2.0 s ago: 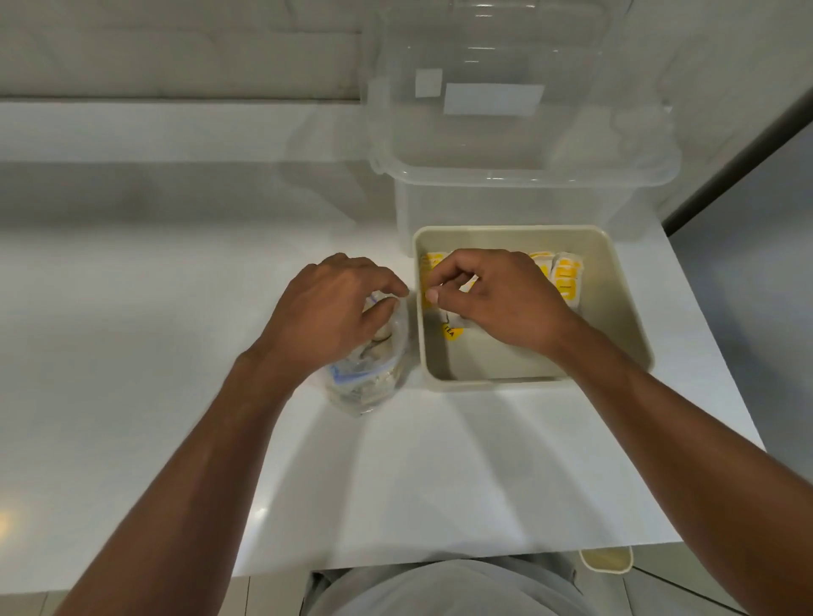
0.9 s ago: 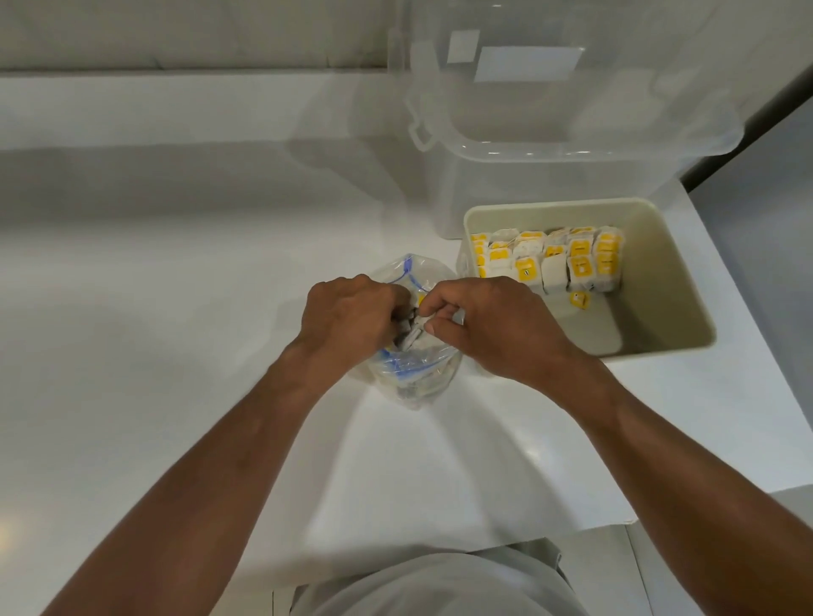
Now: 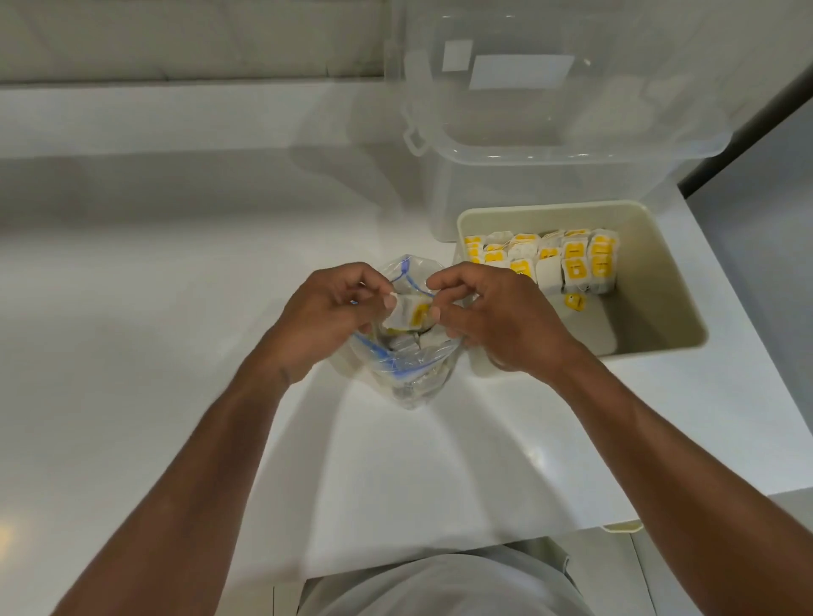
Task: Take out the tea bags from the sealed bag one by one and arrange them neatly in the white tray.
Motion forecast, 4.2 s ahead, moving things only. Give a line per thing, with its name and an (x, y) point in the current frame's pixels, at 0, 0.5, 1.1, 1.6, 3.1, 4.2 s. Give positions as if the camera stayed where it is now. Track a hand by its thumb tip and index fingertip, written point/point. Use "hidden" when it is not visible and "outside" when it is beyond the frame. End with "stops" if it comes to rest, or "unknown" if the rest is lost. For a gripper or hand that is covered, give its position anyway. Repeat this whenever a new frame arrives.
tea bag with yellow tag: (409, 312) (434, 294) (449, 304) hidden (443, 308) (572, 269)
tea bag with yellow tag: hidden hidden (406, 336) (423, 295) (414, 298) (538, 279)
left hand: (392, 303)/(391, 302) (400, 300)/(408, 293) (409, 312)/(410, 314) (423, 287)/(417, 282) (432, 277)/(421, 278) (532, 259)/(538, 258)
right hand: (432, 309)/(428, 284) (432, 302)/(437, 288) (446, 307)/(446, 292) (446, 295)/(441, 295) (440, 305)/(444, 294) (580, 263)/(576, 255)

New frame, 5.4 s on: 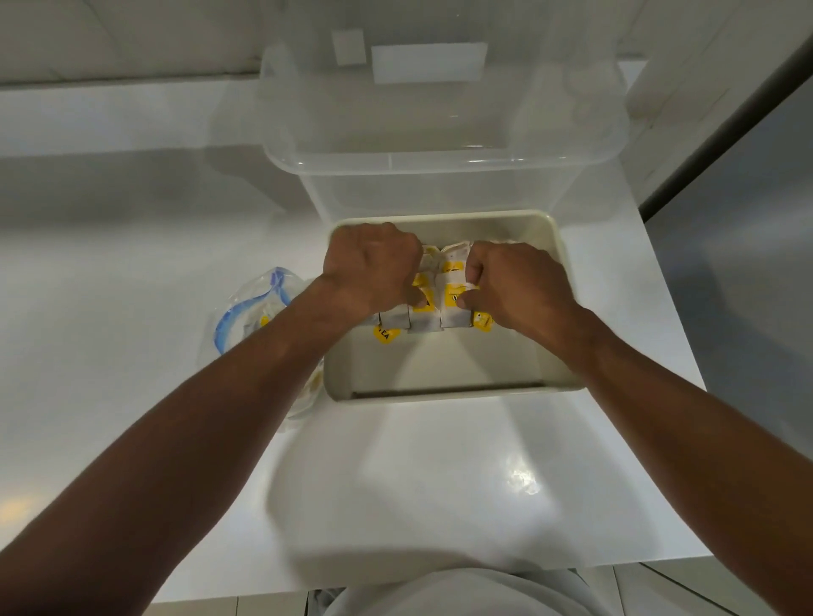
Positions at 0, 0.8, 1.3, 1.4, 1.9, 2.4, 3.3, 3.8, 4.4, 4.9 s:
tea bag with yellow tag: hidden hidden hidden hidden hidden hidden (252, 318) (263, 307) (262, 319) (221, 333)
clear zip bag with blue seal: (264, 337) (264, 337) (264, 337) (272, 360) (282, 358) (278, 359) (262, 355) stops
left hand: (427, 293)/(404, 270) (396, 296)/(370, 290) (265, 310)/(266, 305) (247, 314)/(258, 312) (267, 324)/(256, 316) (252, 313)/(251, 316) (256, 338)/(252, 291) (253, 309)/(257, 303) (253, 319)/(257, 317) (246, 302)/(250, 291)
right hand: (457, 297)/(474, 277) (396, 307)/(411, 304) (297, 321)/(308, 323) (279, 325)/(290, 322) (275, 321)/(269, 317) (274, 313)/(276, 313) (252, 318)/(258, 315) (276, 314)/(266, 315) (254, 334)/(253, 314) (230, 333)/(235, 330)

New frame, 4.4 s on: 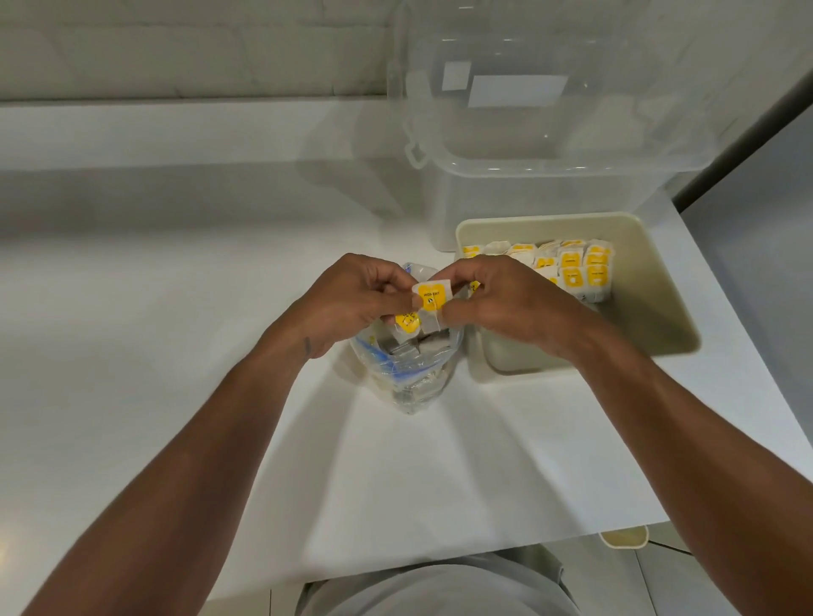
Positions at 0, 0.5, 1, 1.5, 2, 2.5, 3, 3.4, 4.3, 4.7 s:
tea bag with yellow tag: (432, 301) (411, 311) (426, 312) (451, 300) (520, 278) (613, 260) (630, 304) (615, 294) (609, 301) hidden
tea bag with yellow tag: (405, 324) (400, 315) (395, 306) (409, 306) (496, 274) (591, 262) (608, 303) (591, 294) (591, 291) (597, 289)
left hand: (420, 302)/(418, 302) (413, 288)/(416, 278) (396, 285)/(404, 275) (403, 285)/(428, 274) (482, 271)/(498, 260) (569, 261)/(576, 254) (584, 300)/(598, 290) (569, 277)/(579, 272) (587, 292)/(565, 278) (588, 288)/(563, 271)
right hand: (432, 313)/(426, 296) (420, 311)/(424, 308) (432, 314)/(436, 309) (459, 285)/(451, 275) (530, 277)/(520, 266) (615, 257)/(614, 246) (627, 280)/(619, 282) (619, 257)/(611, 268) (608, 284)/(615, 287) (604, 272)/(598, 272)

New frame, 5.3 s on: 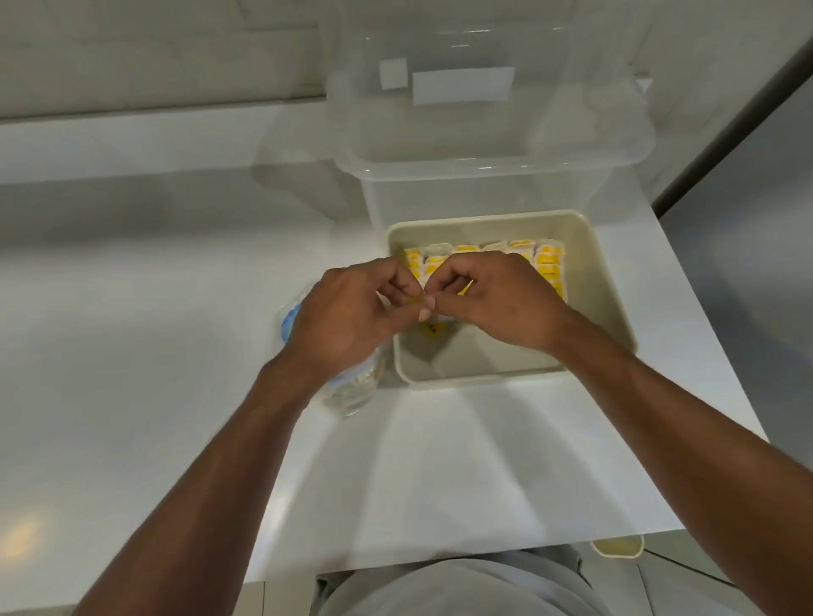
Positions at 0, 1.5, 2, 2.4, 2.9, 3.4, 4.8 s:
tea bag with yellow tag: hidden hidden (316, 304) (330, 315) (343, 327) (362, 316) (344, 324)
plain white tea bag: hidden hidden hidden hidden hidden (332, 327) (309, 304)
left hand: (429, 310)/(416, 300) (327, 336)/(322, 334) (306, 310)/(305, 302) (313, 326)/(321, 319) (338, 319)/(336, 305) (323, 313)/(317, 315) (314, 313)/(320, 286)
right hand: (428, 301)/(432, 298) (334, 301)/(340, 300) (323, 285)/(326, 290) (331, 308)/(344, 307) (343, 316)/(347, 310) (373, 307)/(365, 297) (347, 312)/(344, 303)

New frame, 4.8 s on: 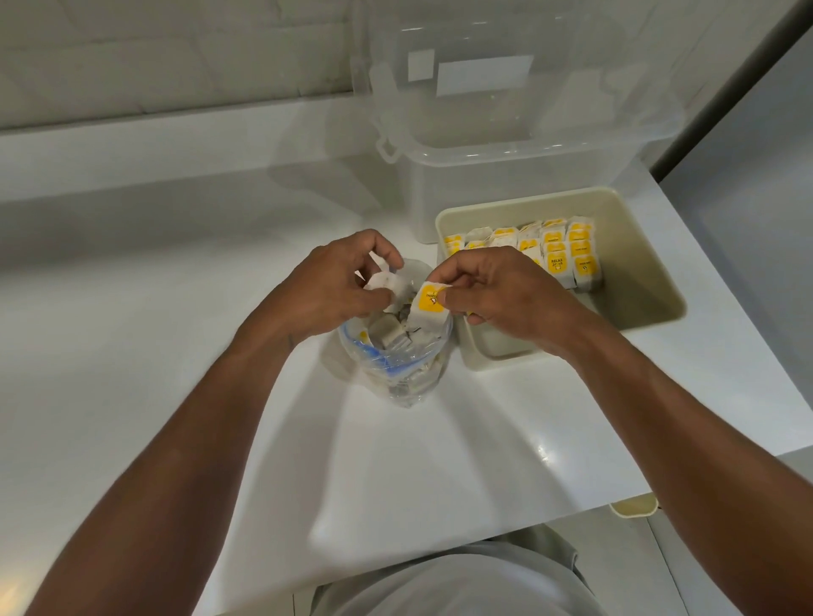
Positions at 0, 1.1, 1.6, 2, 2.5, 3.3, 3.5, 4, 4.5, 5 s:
tea bag with yellow tag: (429, 306) (482, 274) (523, 256) (513, 296) (512, 317) (492, 293) (492, 297) (483, 294) (496, 293) hidden
plain white tea bag: (387, 291) (433, 282) (482, 268) (485, 299) (477, 315) (471, 299) (471, 310) (470, 309) (480, 304) hidden
left hand: (391, 300)/(399, 272) (432, 265)/(437, 260) (482, 253)/(488, 250) (479, 284)/(489, 282) (477, 288)/(478, 289) (461, 253)/(464, 252) (471, 267)/(469, 276) (469, 269)/(465, 276) (493, 271)/(489, 268) (413, 286)/(427, 283)
right hand: (433, 294)/(426, 286) (489, 264)/(492, 255) (526, 251)/(528, 243) (516, 293)/(518, 283) (508, 313)/(510, 303) (499, 273)/(505, 264) (510, 304)/(526, 297) (493, 298)/(501, 289) (498, 286)/(509, 284) (458, 297)/(468, 295)

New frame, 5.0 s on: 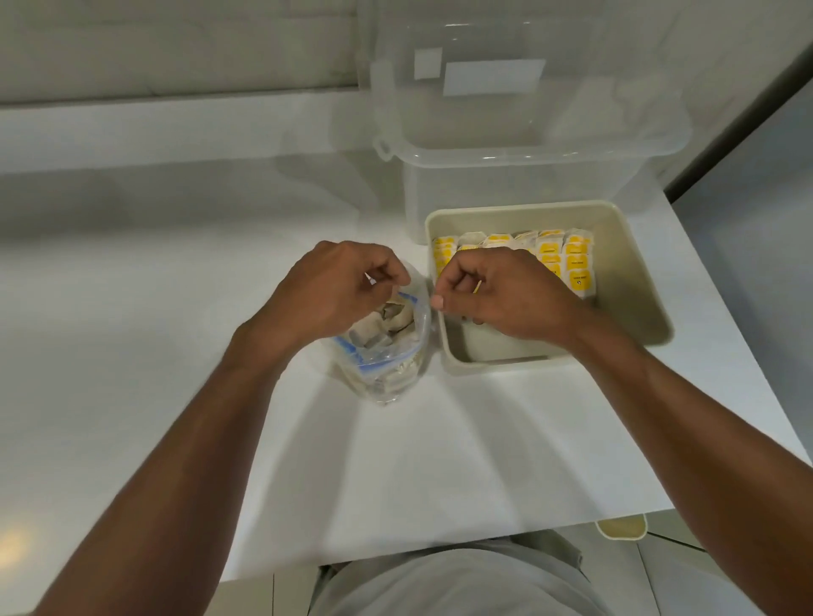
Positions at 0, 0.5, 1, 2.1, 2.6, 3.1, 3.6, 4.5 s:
tea bag with yellow tag: hidden hidden hidden (376, 312) (377, 308) (391, 293) (391, 312) (388, 316)
tea bag with yellow tag: hidden hidden hidden hidden hidden (364, 328) (353, 302) (356, 307)
clear zip bag with blue seal: (382, 344) (370, 349) (359, 356) (346, 355) stops
left hand: (390, 285)/(405, 284) (351, 332)/(363, 323) (379, 322)/(364, 326) (349, 313)/(355, 307) (379, 315)/(365, 315) (359, 331)/(349, 322) (339, 303)/(363, 292) (368, 298)/(366, 293)
right hand: (432, 300)/(443, 299) (385, 314)/(370, 309) (379, 309)/(368, 312) (385, 298)/(378, 292) (378, 285)/(386, 291) (392, 294)/(392, 277) (405, 299)/(380, 294) (386, 297)/(382, 293)

